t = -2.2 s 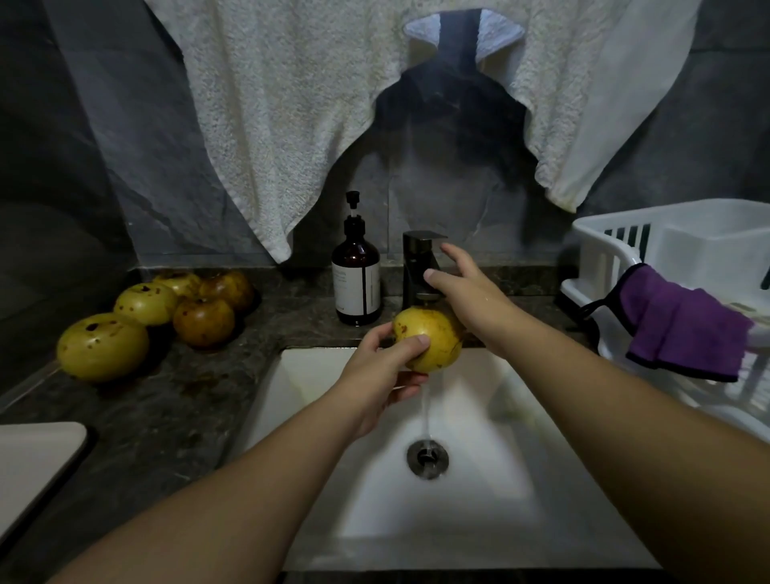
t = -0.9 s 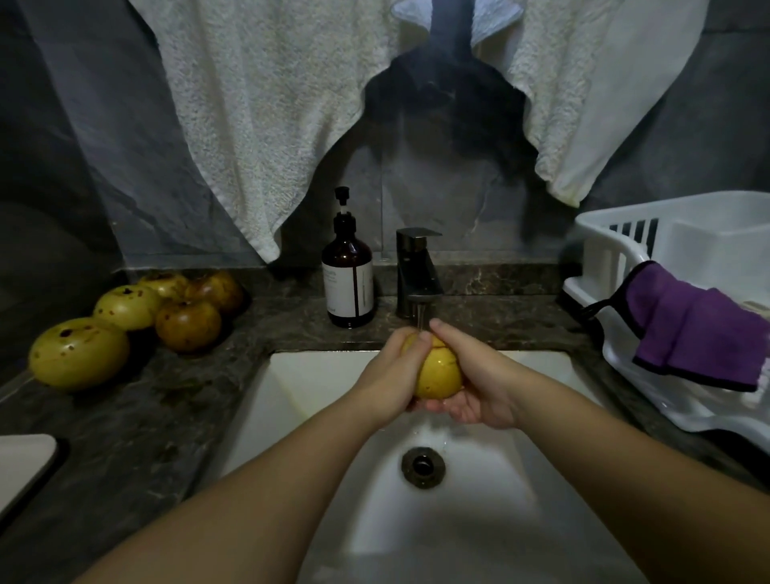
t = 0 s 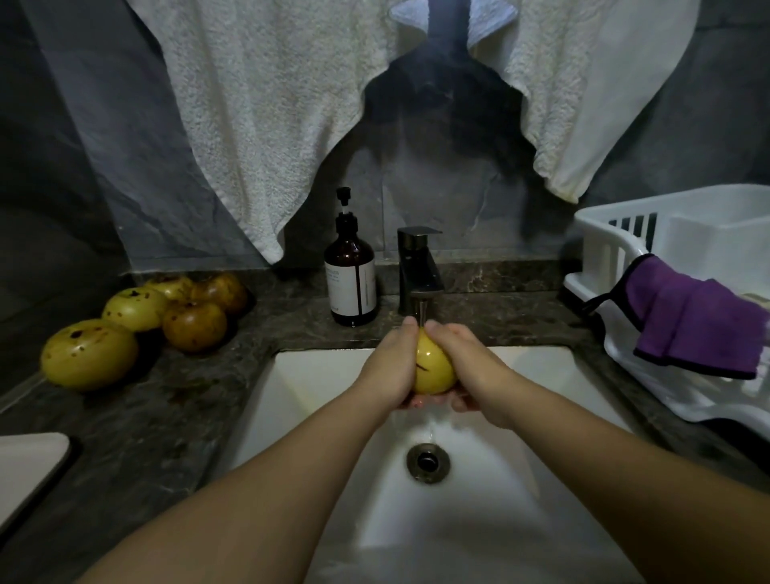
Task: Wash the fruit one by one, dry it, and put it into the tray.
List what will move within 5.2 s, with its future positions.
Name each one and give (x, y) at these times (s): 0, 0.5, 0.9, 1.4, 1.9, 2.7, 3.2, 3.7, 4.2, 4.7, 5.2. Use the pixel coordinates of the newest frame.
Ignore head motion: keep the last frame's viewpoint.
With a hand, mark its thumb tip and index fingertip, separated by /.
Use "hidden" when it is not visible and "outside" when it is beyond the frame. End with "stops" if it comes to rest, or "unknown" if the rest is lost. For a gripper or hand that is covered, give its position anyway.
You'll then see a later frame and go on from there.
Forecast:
left hand: (411, 313)/(427, 336) (414, 321)/(434, 349) (426, 314)/(424, 335) (420, 318)/(435, 350) (422, 319)/(428, 338) (424, 312)/(427, 334) (416, 313)/(427, 336) (413, 311)/(423, 337) (418, 312)/(421, 336) (417, 313)/(419, 336) (415, 324)/(426, 350)
right hand: (427, 319)/(428, 334) (425, 328)/(432, 336) (433, 316)/(428, 347) (427, 322)/(428, 330) (429, 318)/(427, 336) (428, 316)/(422, 345) (424, 322)/(425, 337) (424, 320)/(425, 330) (426, 317)/(425, 342) (430, 315)/(424, 335) (421, 333)/(412, 326)

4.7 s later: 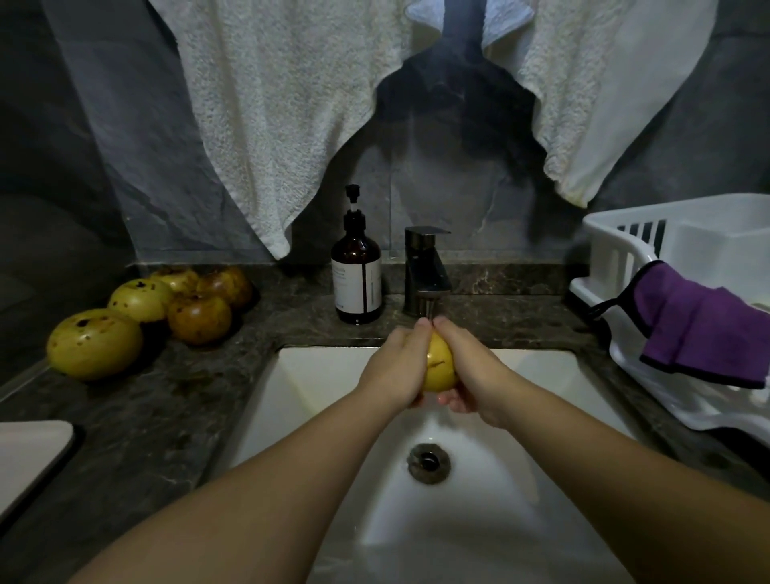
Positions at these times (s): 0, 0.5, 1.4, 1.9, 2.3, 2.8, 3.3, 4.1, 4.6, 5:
yellow round fruit with a dark scratch: (434, 361) (423, 363) stops
left hand: (423, 313)/(424, 336) (421, 323)/(430, 350) (419, 318)/(417, 345) (424, 319)/(414, 343) (423, 318)/(417, 343) (418, 318)/(414, 345) (421, 317)/(428, 352) (417, 317)/(420, 342) (413, 317)/(409, 342) (417, 319)/(410, 344)
right hand: (436, 315)/(429, 335) (426, 333)/(417, 326) (427, 321)/(421, 340) (431, 320)/(419, 344) (430, 319)/(419, 337) (422, 322)/(412, 336) (428, 318)/(414, 328) (422, 321)/(413, 337) (422, 321)/(410, 336) (425, 322)/(412, 348)

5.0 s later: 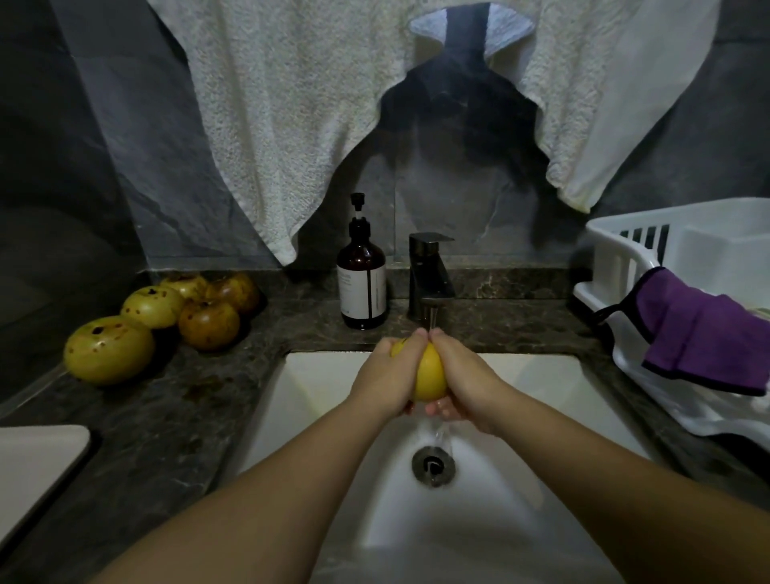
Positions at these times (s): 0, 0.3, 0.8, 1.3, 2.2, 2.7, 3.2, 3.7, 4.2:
left hand: (422, 325)/(415, 349) (422, 322)/(415, 343) (399, 320)/(408, 351) (428, 339)/(438, 369) (417, 341)/(435, 360) (421, 342)/(436, 363) (422, 343)/(438, 364) (423, 331)/(444, 365) (429, 329)/(451, 363)
right hand: (430, 328)/(417, 353) (424, 327)/(415, 347) (408, 344)/(420, 340) (423, 371)/(432, 332) (422, 371)/(424, 333) (424, 374)/(428, 338) (425, 374)/(429, 339) (413, 402)/(427, 326) (438, 323)/(429, 343)

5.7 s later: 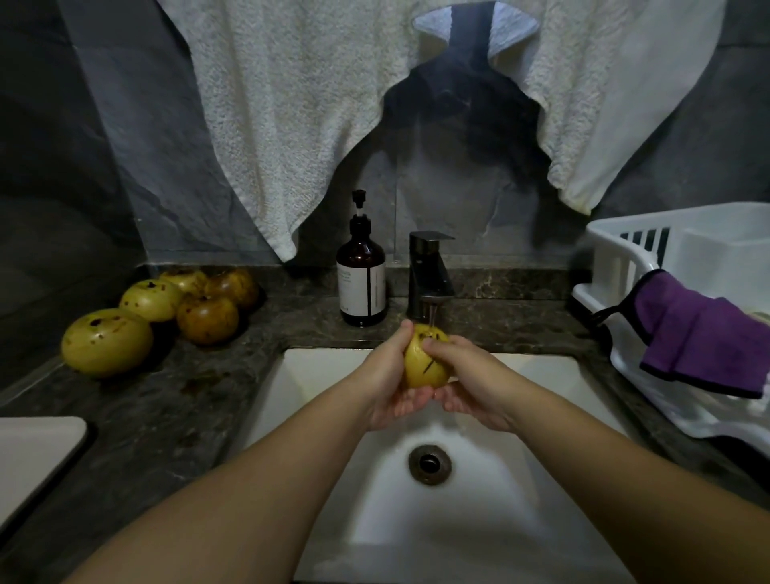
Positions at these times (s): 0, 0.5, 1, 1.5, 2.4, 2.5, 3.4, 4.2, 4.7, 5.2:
yellow round fruit with a dark scratch: (428, 358) (430, 357) (434, 361) (432, 362) (430, 364) (428, 364) (435, 364) (439, 370) (431, 363) (425, 364)
left hand: (413, 320)/(435, 354) (414, 320)/(433, 350) (423, 323)/(431, 350) (418, 325)/(434, 354) (433, 330)/(419, 339) (430, 335)/(420, 332) (424, 320)/(426, 356) (431, 324)/(432, 342) (422, 322)/(430, 364) (421, 318)/(418, 349)
right hand: (420, 335)/(422, 341) (419, 332)/(421, 340) (428, 324)/(427, 340) (433, 329)/(425, 341) (428, 332)/(417, 350) (432, 337)/(423, 353) (430, 325)/(426, 332) (442, 323)/(432, 355) (431, 322)/(427, 330) (428, 320)/(425, 342)

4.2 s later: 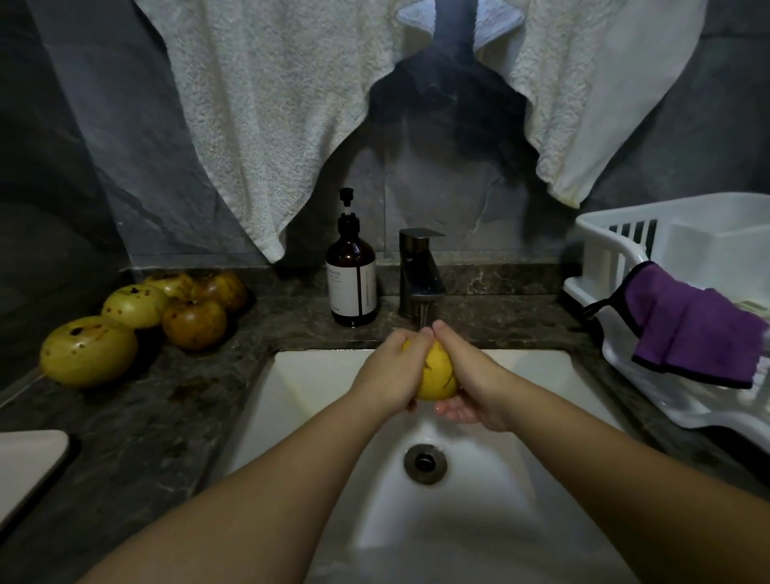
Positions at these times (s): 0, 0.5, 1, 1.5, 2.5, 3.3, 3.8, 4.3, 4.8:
yellow round fruit with a dark scratch: (432, 368) (423, 361) (418, 363) (414, 363) (417, 360) (432, 369) (428, 359) (417, 351) (379, 399)
left hand: (423, 323)/(425, 341) (413, 321)/(423, 362) (413, 317)/(410, 348) (411, 319)/(404, 348) (417, 315)/(415, 345) (432, 340)/(432, 366) (428, 332)/(419, 345) (429, 338)/(409, 326) (396, 416)/(383, 364)
right hand: (433, 321)/(425, 353) (423, 320)/(419, 329) (420, 318)/(417, 340) (420, 321)/(406, 340) (419, 316)/(409, 334) (415, 382)/(422, 327) (411, 279)/(420, 234) (456, 282)/(443, 262) (445, 419)/(434, 403)

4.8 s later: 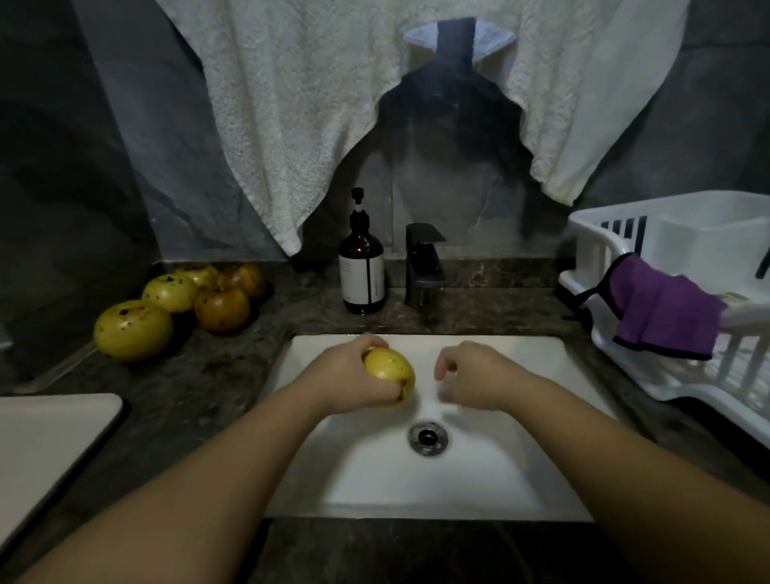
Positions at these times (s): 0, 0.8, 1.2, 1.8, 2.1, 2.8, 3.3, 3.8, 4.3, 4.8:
yellow round fruit with a dark scratch: (386, 376) (378, 375) (374, 374) (339, 316) (338, 314) (353, 317) (350, 314) (347, 320) (354, 327) (401, 345)
left hand: (401, 389)/(390, 346) (394, 392)/(381, 347) (392, 388)/(375, 340) (338, 302)/(326, 304) (326, 299)/(331, 305) (340, 301)/(343, 305) (330, 294)/(334, 298) (316, 295)/(347, 311) (337, 301)/(375, 312) (389, 307)/(412, 337)
right hand: (446, 395)/(435, 381) (455, 378)/(450, 375) (458, 408)/(432, 383) (360, 248)/(355, 260) (353, 187)/(340, 214) (359, 199)/(342, 203) (358, 198)/(341, 202) (345, 221)/(325, 237) (336, 318)/(336, 292) (407, 305)/(395, 304)

